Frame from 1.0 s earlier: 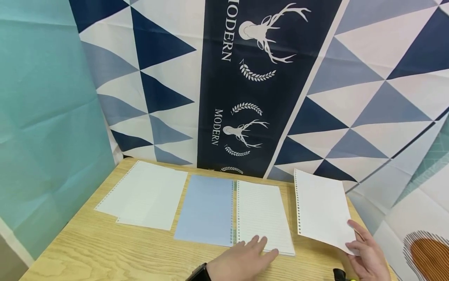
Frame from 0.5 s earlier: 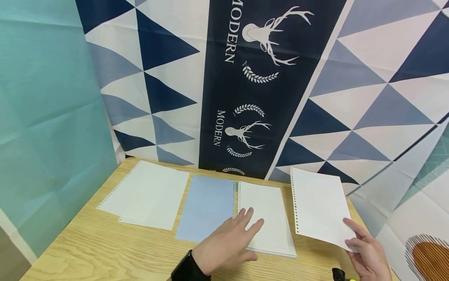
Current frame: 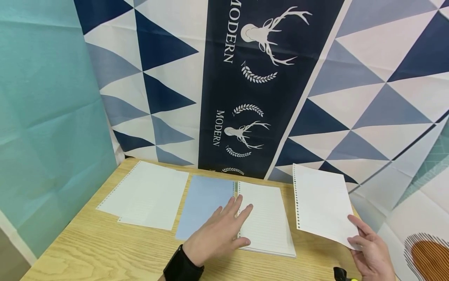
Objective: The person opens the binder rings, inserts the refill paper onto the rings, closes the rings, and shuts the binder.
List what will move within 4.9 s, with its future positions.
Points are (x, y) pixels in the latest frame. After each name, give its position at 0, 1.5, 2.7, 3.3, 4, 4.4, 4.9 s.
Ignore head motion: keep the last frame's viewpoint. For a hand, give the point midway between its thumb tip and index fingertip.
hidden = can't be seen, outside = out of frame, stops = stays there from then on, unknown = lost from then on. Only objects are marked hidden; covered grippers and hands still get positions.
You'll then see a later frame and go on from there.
white punched refill sheet: (323, 203) (322, 188) (321, 187) (312, 188) (307, 187) (301, 186) (293, 186)
right hand: (355, 227) (349, 212) (346, 211) (340, 210) (334, 206) (330, 205) (323, 205)

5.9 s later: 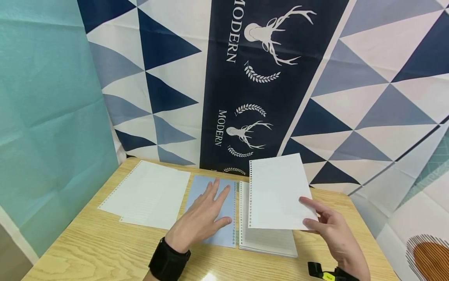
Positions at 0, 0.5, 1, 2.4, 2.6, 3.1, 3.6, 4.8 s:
white punched refill sheet: (279, 193) (278, 196) (273, 196) (265, 203) (265, 203) (263, 210) (268, 211) (265, 201)
left hand: (238, 203) (243, 207) (252, 216) (253, 238) stops
right hand: (309, 209) (306, 209) (302, 209) (290, 214) (289, 214) (288, 215) (298, 218) (290, 213)

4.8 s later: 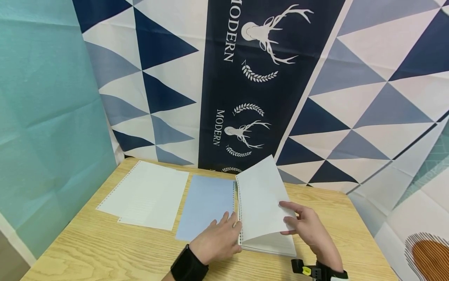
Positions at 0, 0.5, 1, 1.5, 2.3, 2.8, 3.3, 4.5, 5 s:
white punched refill sheet: (263, 201) (259, 206) (260, 209) (261, 211) (262, 212) (261, 212) (263, 212) (263, 214) (264, 215)
left hand: (249, 238) (248, 238) (248, 239) (248, 239) (249, 241) (253, 248) (252, 252) stops
right hand: (289, 212) (286, 216) (288, 219) (286, 220) (286, 222) (285, 223) (285, 222) (261, 224) (251, 215)

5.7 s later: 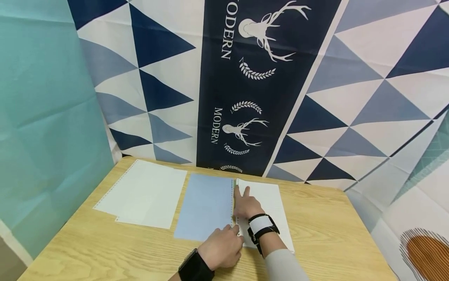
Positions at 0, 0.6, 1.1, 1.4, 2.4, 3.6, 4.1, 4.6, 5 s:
right hand: (243, 198) (244, 193) (245, 190) (244, 190) (245, 190) (243, 191) (241, 205) (243, 214) (248, 229)

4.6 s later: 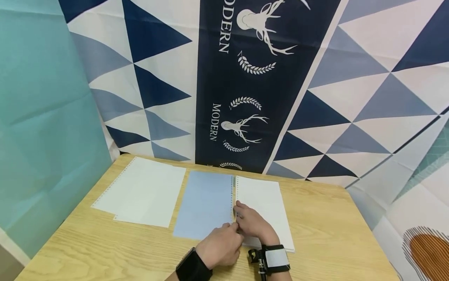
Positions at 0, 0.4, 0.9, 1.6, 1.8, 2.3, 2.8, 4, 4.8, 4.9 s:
left hand: (248, 247) (249, 246) (250, 250) (248, 258) (247, 257) (246, 257) (246, 257) (246, 258) (248, 251) (246, 243)
right hand: (242, 212) (247, 228) (250, 231) (242, 192) (242, 188) (240, 185) (241, 186) (238, 200) (242, 207) (246, 204)

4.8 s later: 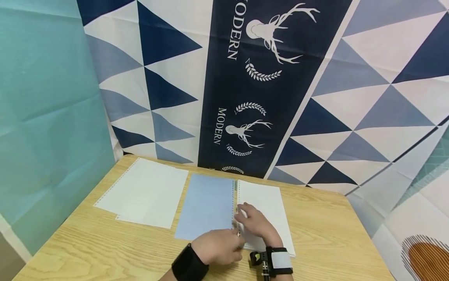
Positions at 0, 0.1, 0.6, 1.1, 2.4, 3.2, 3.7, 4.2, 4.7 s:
white punched refill sheet: (155, 194) (155, 194) (155, 194) (155, 194) (162, 198) (170, 200) (173, 201) (181, 200) (183, 201)
white punched refill sheet: (128, 187) (128, 187) (128, 187) (128, 187) (134, 189) (140, 196) (141, 196) (142, 194) (143, 193)
left hand: (250, 253) (249, 245) (214, 208) (182, 205) (177, 210) (185, 209) (185, 206) stops
right hand: (244, 210) (248, 207) (243, 198) (217, 200) (194, 208) (197, 202) (197, 205) (212, 207) (208, 210)

